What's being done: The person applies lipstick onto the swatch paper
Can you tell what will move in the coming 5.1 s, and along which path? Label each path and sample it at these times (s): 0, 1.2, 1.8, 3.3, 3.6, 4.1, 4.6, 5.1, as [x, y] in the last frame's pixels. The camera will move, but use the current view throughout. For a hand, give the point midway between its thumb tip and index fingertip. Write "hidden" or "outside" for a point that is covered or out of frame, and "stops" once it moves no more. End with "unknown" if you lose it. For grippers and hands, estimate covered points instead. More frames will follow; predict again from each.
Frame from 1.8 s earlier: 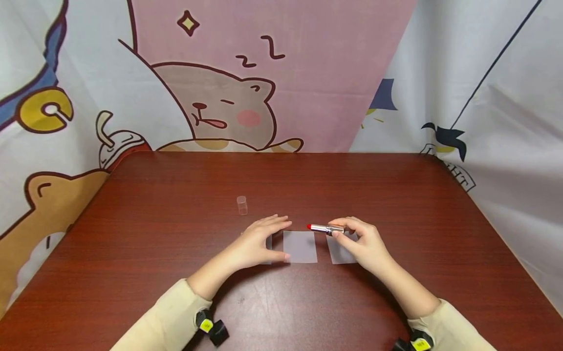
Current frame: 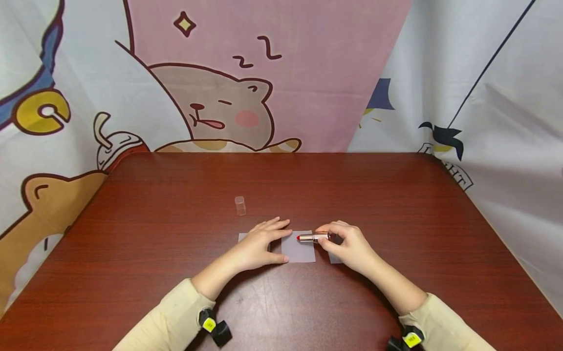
red lipstick in metallic tube: [315, 237] [314, 239] [317, 240] [325, 246] [325, 243] [326, 242] [328, 239] [332, 235]
right hand: [324, 238] [322, 241] [324, 243] [334, 248] [335, 244] [337, 243] [338, 240] [343, 236]

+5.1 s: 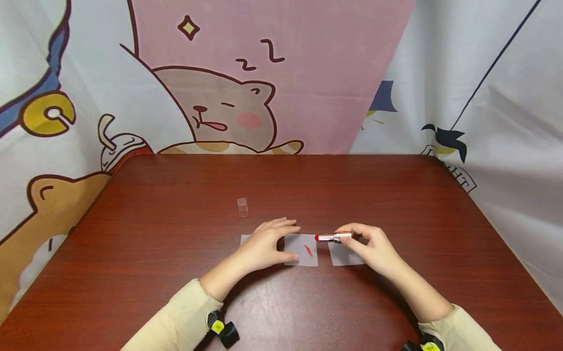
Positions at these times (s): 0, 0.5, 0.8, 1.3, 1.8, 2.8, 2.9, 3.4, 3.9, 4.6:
red lipstick in metallic tube: [334, 237] [345, 233] [353, 234] [359, 233] [364, 233] [359, 233] [359, 233] [356, 233] stops
left hand: [305, 244] [314, 243] [321, 244] [333, 245] [340, 246] stops
right hand: [345, 238] [357, 234] [364, 233] [372, 232] [377, 233] [372, 231] [371, 230] [367, 229] stops

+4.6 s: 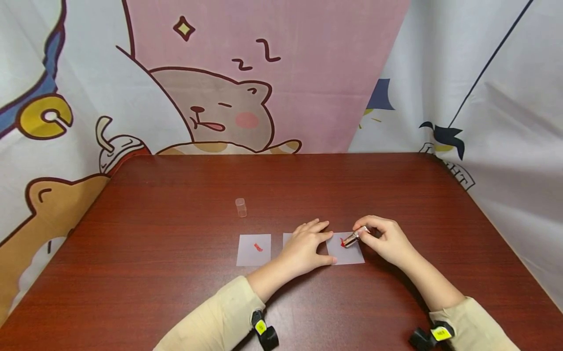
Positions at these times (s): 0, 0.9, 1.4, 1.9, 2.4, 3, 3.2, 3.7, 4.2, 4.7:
red lipstick in metallic tube: [355, 236] [358, 241] [360, 238] [362, 232] [362, 228] [361, 223] [361, 220] [361, 216] [358, 213] [350, 206]
left hand: [341, 247] [341, 246] [341, 247] [341, 247] [341, 245] [338, 239] [336, 234] [331, 223] [327, 215] [325, 206]
right hand: [364, 232] [368, 235] [371, 231] [373, 227] [375, 225] [374, 221] [375, 220] [375, 216] [372, 214] [363, 207]

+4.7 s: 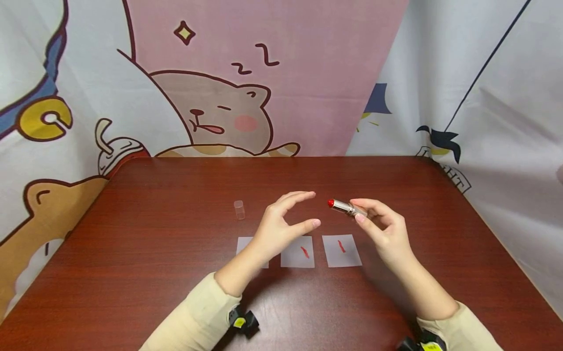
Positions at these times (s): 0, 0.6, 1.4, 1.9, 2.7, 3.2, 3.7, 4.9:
red lipstick in metallic tube: [347, 209] [331, 203] [315, 202] [313, 205] stops
left hand: [323, 208] [319, 201] [315, 199] [315, 202] stops
right hand: [361, 209] [344, 205] [328, 205] [326, 209] stops

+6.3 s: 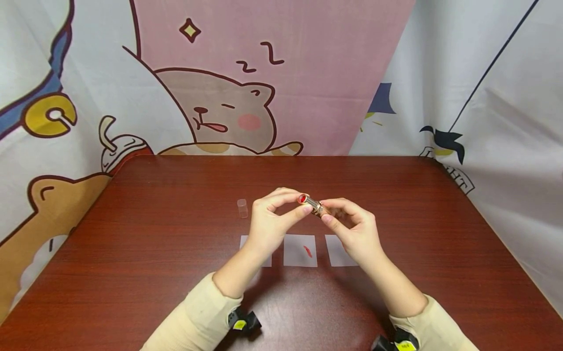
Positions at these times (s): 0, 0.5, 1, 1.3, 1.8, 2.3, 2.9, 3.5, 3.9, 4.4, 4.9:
left hand: [315, 202] [315, 203] [315, 202] [315, 202] [315, 202] [316, 202] [315, 200] [292, 183] [271, 171] [259, 170] [251, 175]

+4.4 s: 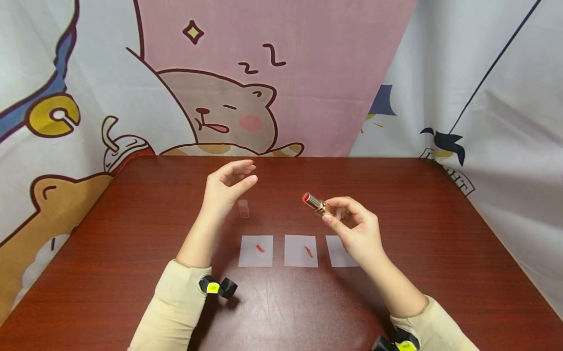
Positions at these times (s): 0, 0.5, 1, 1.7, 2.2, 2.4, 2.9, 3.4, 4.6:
clear plastic lipstick cap: [244, 209] [244, 209] [244, 209] [244, 209] [244, 209] [244, 208] [244, 208] [244, 207] [248, 198]
left hand: [260, 171] [253, 175] [251, 183] [250, 195] [251, 200] [251, 202] [251, 205] [251, 204] [254, 193]

